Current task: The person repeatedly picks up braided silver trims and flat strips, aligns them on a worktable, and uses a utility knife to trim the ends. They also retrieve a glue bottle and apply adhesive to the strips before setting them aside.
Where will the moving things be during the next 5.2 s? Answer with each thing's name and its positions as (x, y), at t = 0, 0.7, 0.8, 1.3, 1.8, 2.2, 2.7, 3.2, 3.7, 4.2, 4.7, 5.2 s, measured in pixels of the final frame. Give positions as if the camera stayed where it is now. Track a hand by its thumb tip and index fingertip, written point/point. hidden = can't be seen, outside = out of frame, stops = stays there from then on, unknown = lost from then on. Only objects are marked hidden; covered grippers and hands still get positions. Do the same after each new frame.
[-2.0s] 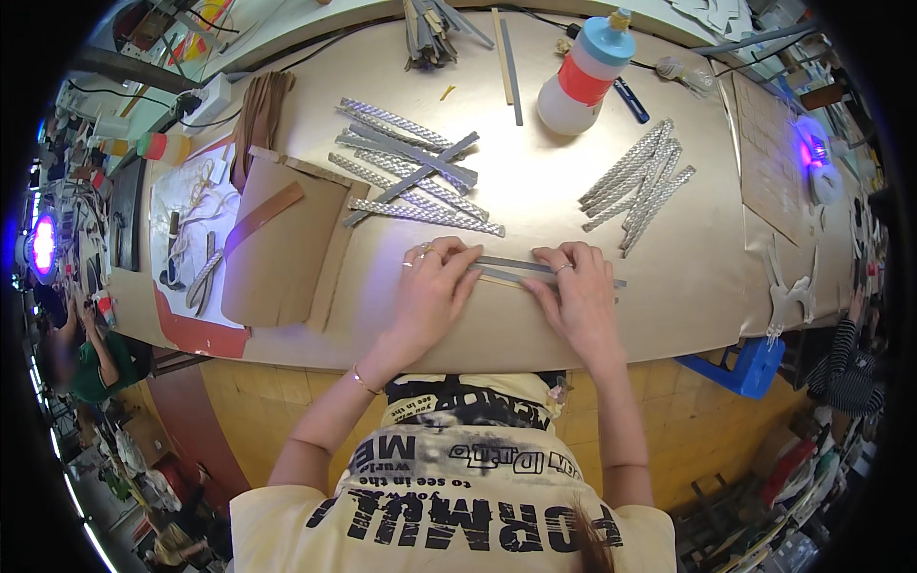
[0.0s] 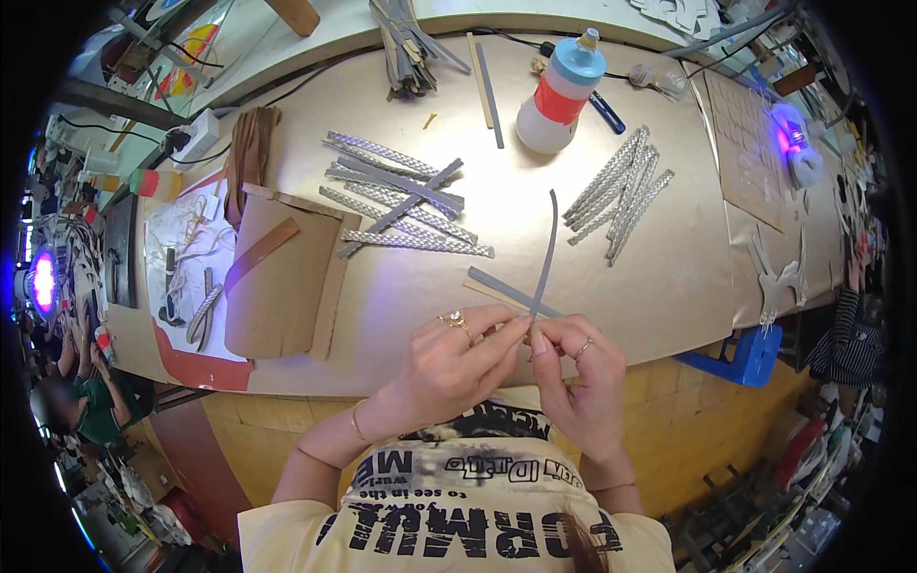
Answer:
flat gray strip: (547, 258) (542, 236) (544, 238) (548, 245) (548, 254) (546, 264) (514, 273) (692, 290) (712, 251) (713, 250) (694, 243) (694, 243)
flat gray strip: (513, 292) (513, 292) (513, 292) (513, 292) (513, 292) (513, 292) (513, 292) (513, 292) (513, 292) (513, 292) (486, 286) (480, 291)
tan backing paper: hidden hidden hidden hidden hidden hidden (658, 323) (694, 352) (716, 372) (573, 307) (526, 290) (572, 283)
left hand: (509, 338)/(529, 319) (508, 318)/(522, 296) (509, 313)/(521, 291) (503, 306)/(517, 287) (501, 307)/(511, 290) (499, 311)/(510, 293) (421, 248)/(437, 253) (672, 245)/(666, 252) (687, 197)/(695, 191) (662, 189)/(679, 191) (447, 283)/(454, 263) (458, 277)/(457, 267)
right hand: (538, 336)/(532, 331) (534, 316)/(535, 307) (533, 314)/(534, 305) (529, 312)/(530, 301) (523, 312)/(525, 304) (520, 314)/(523, 305) (706, 347)/(704, 356) (746, 448)/(743, 446) (713, 354)/(720, 358) (554, 302)/(558, 290) (501, 285)/(507, 292) (499, 283)/(502, 284)

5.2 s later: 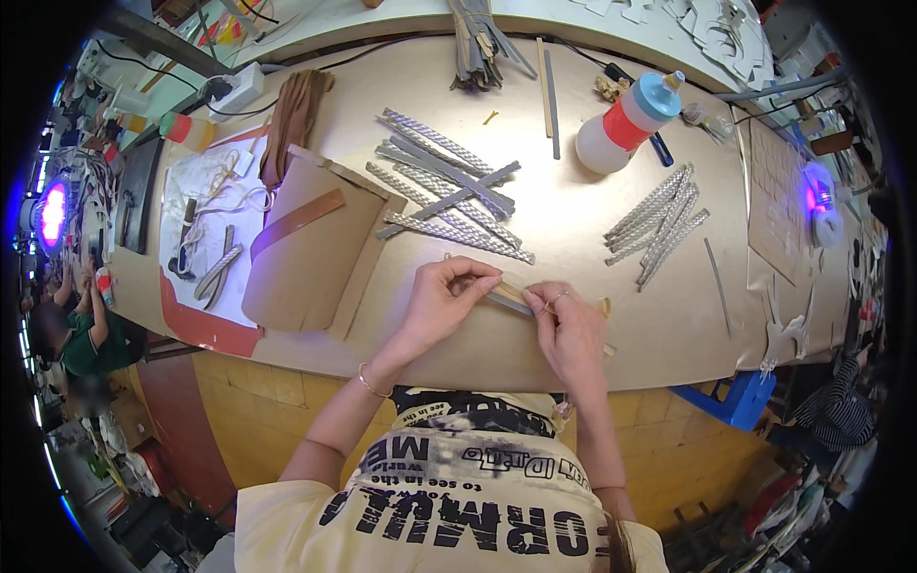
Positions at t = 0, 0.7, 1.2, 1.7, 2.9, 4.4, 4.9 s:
flat gray strip: (519, 301) (584, 327) (568, 310) (556, 314) (602, 291) (730, 433) (729, 405)
tan backing paper: (603, 307) (684, 346) (668, 342) (659, 329) (607, 355) (768, 425) (778, 442)
left hand: (493, 282)/(493, 272) (512, 337)/(525, 303) (516, 337)/(529, 304) (518, 319)/(531, 307) (540, 333)/(555, 321) (690, 418)/(747, 361) (706, 391)/(696, 389)
right hand: (534, 296)/(536, 296) (662, 313)/(655, 310) (593, 317)/(583, 305) (574, 311)/(576, 302) (559, 340)/(559, 337) (790, 479)/(784, 477) (791, 501)/(789, 497)

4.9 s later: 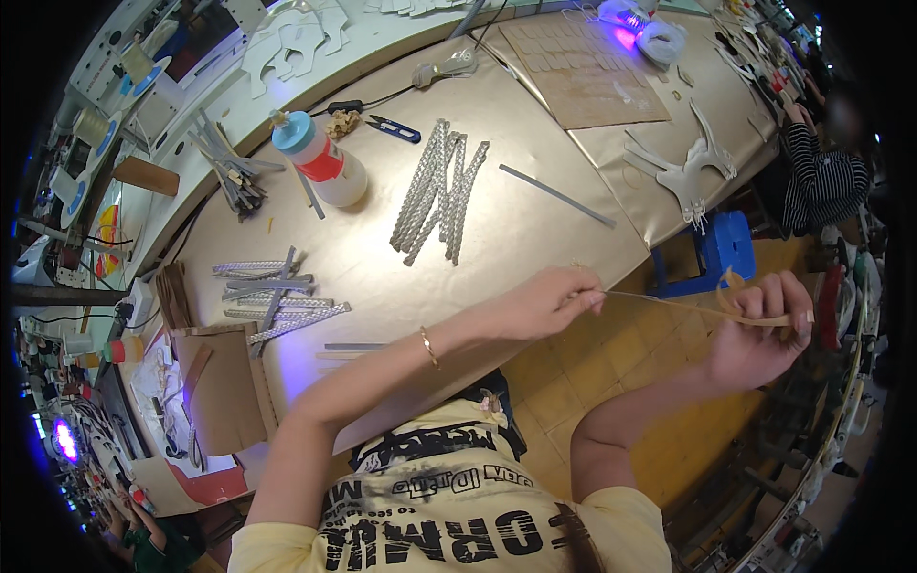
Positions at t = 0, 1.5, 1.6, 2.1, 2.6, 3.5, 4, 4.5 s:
flat gray strip: (635, 295) (543, 235) stops
flat gray strip: hidden (367, 345) (368, 342) (424, 278) (336, 336) (319, 287) (326, 289) (326, 291)
tan-backed flat strip: hidden (371, 364) (377, 362) (404, 379) (390, 392) stops
tan-backed flat strip: hidden (365, 352) (374, 352) (409, 370) (398, 381) stops
tan backing paper: (731, 286) (447, 338) (440, 331) (486, 299) (425, 310) (392, 381) (395, 375) (395, 373)
left hand: (600, 300)/(596, 304) (335, 373)/(326, 349) (345, 372)/(337, 347) (342, 369)/(335, 354) (307, 354)/(323, 340) (337, 369)/(332, 354) unknown
right hand: (805, 336)/(801, 331) (368, 359)/(376, 341) (365, 347)/(374, 333) (431, 291)/(433, 284) (378, 330)/(341, 332) (350, 369)/(345, 361) (354, 366)/(349, 358) (355, 363)/(349, 358)

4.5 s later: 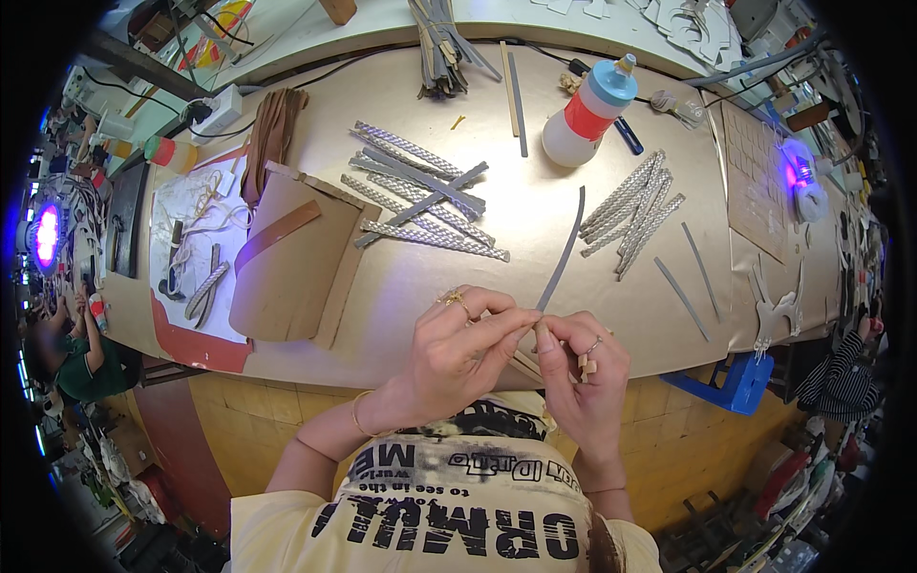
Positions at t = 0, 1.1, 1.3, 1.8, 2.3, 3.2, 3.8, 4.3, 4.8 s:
flat gray strip: (567, 251) (604, 258) (605, 245) (600, 245) (594, 258) (531, 295) (632, 341) (652, 321) (654, 322)
tan backing paper: (587, 365) (593, 373) (591, 371) (590, 363) (592, 359) (620, 349) (713, 425) (710, 462) hidden
left hand: (514, 325)/(531, 311) (533, 324)/(545, 311) (529, 327)/(544, 310) (530, 323)/(543, 306) (528, 324)/(544, 308) (535, 310)/(542, 301) (575, 291)/(573, 291) (636, 260)/(635, 256) (629, 285)/(634, 281)
right hand: (543, 333)/(538, 325) (556, 333)/(552, 324) (551, 338)/(551, 324) (549, 334)/(547, 321) (552, 330)/(548, 321) (581, 332)/(578, 332) (747, 454)/(739, 458) (732, 481)/(726, 481) (692, 344)/(684, 338)

